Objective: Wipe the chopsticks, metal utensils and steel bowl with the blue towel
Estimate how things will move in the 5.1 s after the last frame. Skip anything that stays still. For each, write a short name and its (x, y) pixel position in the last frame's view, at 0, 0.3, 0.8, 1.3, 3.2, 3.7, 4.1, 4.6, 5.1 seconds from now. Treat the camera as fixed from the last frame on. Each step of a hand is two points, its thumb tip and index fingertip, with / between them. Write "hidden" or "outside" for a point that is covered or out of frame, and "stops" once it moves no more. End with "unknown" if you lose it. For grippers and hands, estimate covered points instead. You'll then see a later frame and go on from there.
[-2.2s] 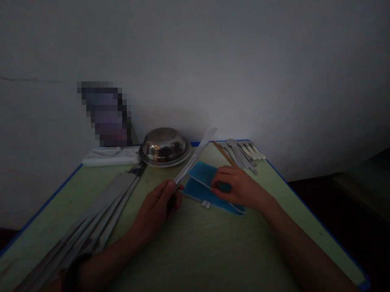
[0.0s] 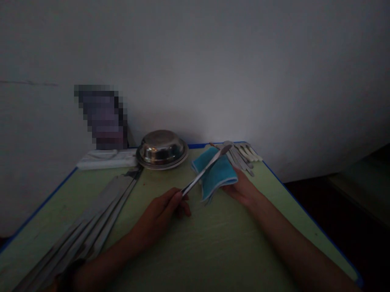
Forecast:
steel table knife: (203, 173) (230, 163) (225, 165) (190, 208) (201, 207) (200, 208) (196, 207) (195, 208) (200, 204)
blue towel: (214, 172) (204, 177) (200, 184) (206, 181) (210, 174) (209, 176) (208, 177) (208, 178) (219, 170)
left hand: (183, 194)/(190, 208) (187, 203)/(190, 222) (189, 212)/(188, 227) (193, 214)/(189, 232) (190, 231)/(194, 227) (190, 230)/(196, 223) (194, 220)/(189, 224) (189, 225)/(188, 229) (189, 226)/(188, 230)
right hand: (219, 168)/(219, 167) (217, 163)/(212, 162) (212, 168)/(206, 169) (215, 166)/(209, 167) (224, 160)/(214, 161) unknown

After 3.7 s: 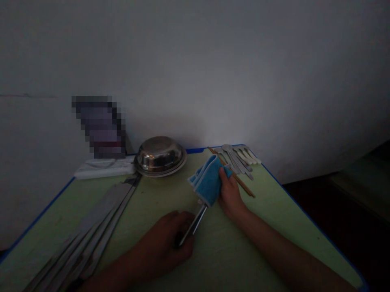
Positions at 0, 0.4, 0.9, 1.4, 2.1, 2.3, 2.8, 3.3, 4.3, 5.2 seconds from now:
steel table knife: (199, 216) (195, 214) (194, 216) (200, 211) (198, 212) (203, 208) (194, 214) (202, 205) (203, 206) (211, 209)
blue towel: (208, 181) (207, 183) (206, 184) (217, 175) (211, 179) (221, 171) (206, 182) (220, 172) (223, 172) (236, 171)
left hand: (189, 239)/(195, 231) (194, 228)/(189, 233) (188, 233)/(187, 238) (189, 235)/(188, 238) (187, 235)/(187, 237) (187, 235)/(189, 236) (190, 230)/(187, 235) (191, 222)/(192, 219) (191, 223)/(189, 226) (196, 241)/(192, 238)

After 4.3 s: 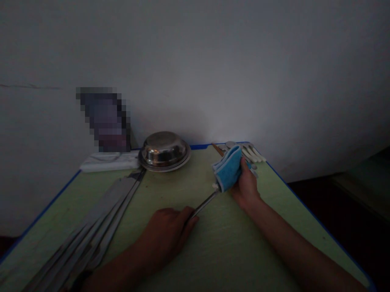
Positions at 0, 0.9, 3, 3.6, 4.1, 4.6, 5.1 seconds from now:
steel table knife: (207, 201) (216, 205) (211, 218) (209, 210) (209, 209) (206, 202) (194, 215)
blue towel: (228, 169) (241, 167) (228, 184) (225, 174) (219, 175) (219, 168) (202, 185)
left hand: (196, 218)/(193, 221) (201, 235)/(196, 233) (199, 250)/(189, 254) (196, 233)/(190, 248) (196, 232)/(190, 248) (198, 228)/(190, 237) (197, 224)/(195, 232)
right hand: (241, 158)/(233, 158) (246, 156)/(240, 157) (233, 163)/(233, 181) (237, 160)/(226, 161) (232, 164)/(222, 165) (231, 164)/(227, 160) (217, 172)/(209, 172)

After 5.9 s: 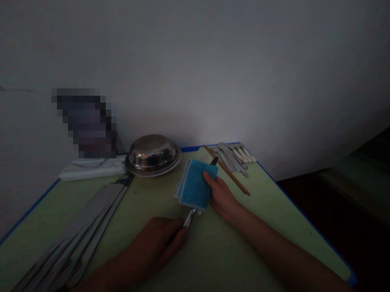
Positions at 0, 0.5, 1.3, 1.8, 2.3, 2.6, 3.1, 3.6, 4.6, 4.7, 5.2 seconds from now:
steel table knife: (190, 217) (192, 203) (199, 214) (201, 213) (199, 212) (199, 214) (193, 213) (193, 215) (190, 205) (191, 207) (189, 209)
blue towel: (196, 185) (201, 176) (202, 179) (202, 181) (203, 181) (203, 182) (200, 182) (199, 185) (202, 177) stops
left hand: (189, 230)/(184, 244) (180, 226)/(192, 217) (187, 260)/(209, 237) (191, 254)/(208, 231) (187, 243)/(205, 228) (186, 243)/(204, 232) (173, 251)/(194, 242) (185, 241)/(198, 231) (177, 225)/(196, 218) (179, 227)/(196, 221) (185, 227)/(194, 206)
right hand: (204, 172)/(198, 172) (210, 169)/(204, 167) (210, 167)/(200, 168) (208, 169)/(199, 169) (210, 168)/(200, 169) (209, 168)/(199, 169) (208, 169)/(200, 169) (204, 173)/(198, 170) (212, 168)/(209, 165) stops

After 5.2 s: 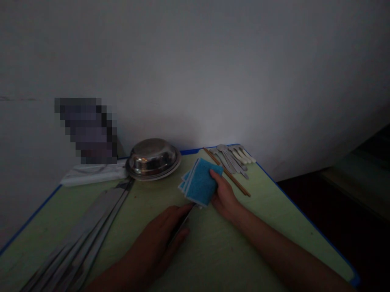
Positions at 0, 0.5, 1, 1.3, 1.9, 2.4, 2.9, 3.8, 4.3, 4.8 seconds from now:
steel table knife: (189, 212) (188, 210) (188, 209) (188, 209) (196, 218) (198, 217) (193, 212) (189, 212) stops
left hand: (185, 230)/(195, 209) (179, 225)/(189, 212) (183, 229)/(191, 213) (184, 230)/(189, 224) (179, 271)/(199, 233) (188, 260)/(204, 234) (181, 239)/(194, 221) (179, 237)/(188, 236) (179, 225)/(187, 210) (181, 227)/(192, 221)

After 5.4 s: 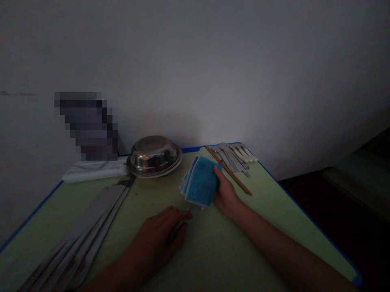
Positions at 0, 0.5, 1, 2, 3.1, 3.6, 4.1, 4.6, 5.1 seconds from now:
steel table knife: (188, 209) (190, 211) (189, 209) (191, 195) (193, 216) (199, 158) (189, 214) (187, 205) (188, 210)
blue towel: (200, 181) (201, 182) (202, 180) (201, 167) (192, 181) (183, 193) (191, 184) (198, 176) hidden
left hand: (182, 226)/(192, 220) (178, 228)/(191, 228) (185, 222)/(184, 212) (178, 217)/(188, 198) (186, 255)/(202, 242) (186, 239)/(198, 231) (181, 244)/(193, 240) (177, 227)/(192, 217) (179, 235)/(192, 222)
right hand: (213, 167)/(204, 167) (212, 168)/(205, 168) (216, 166)/(206, 168) (215, 159)/(207, 160) (204, 162)/(198, 171) (189, 173)/(189, 178) unknown

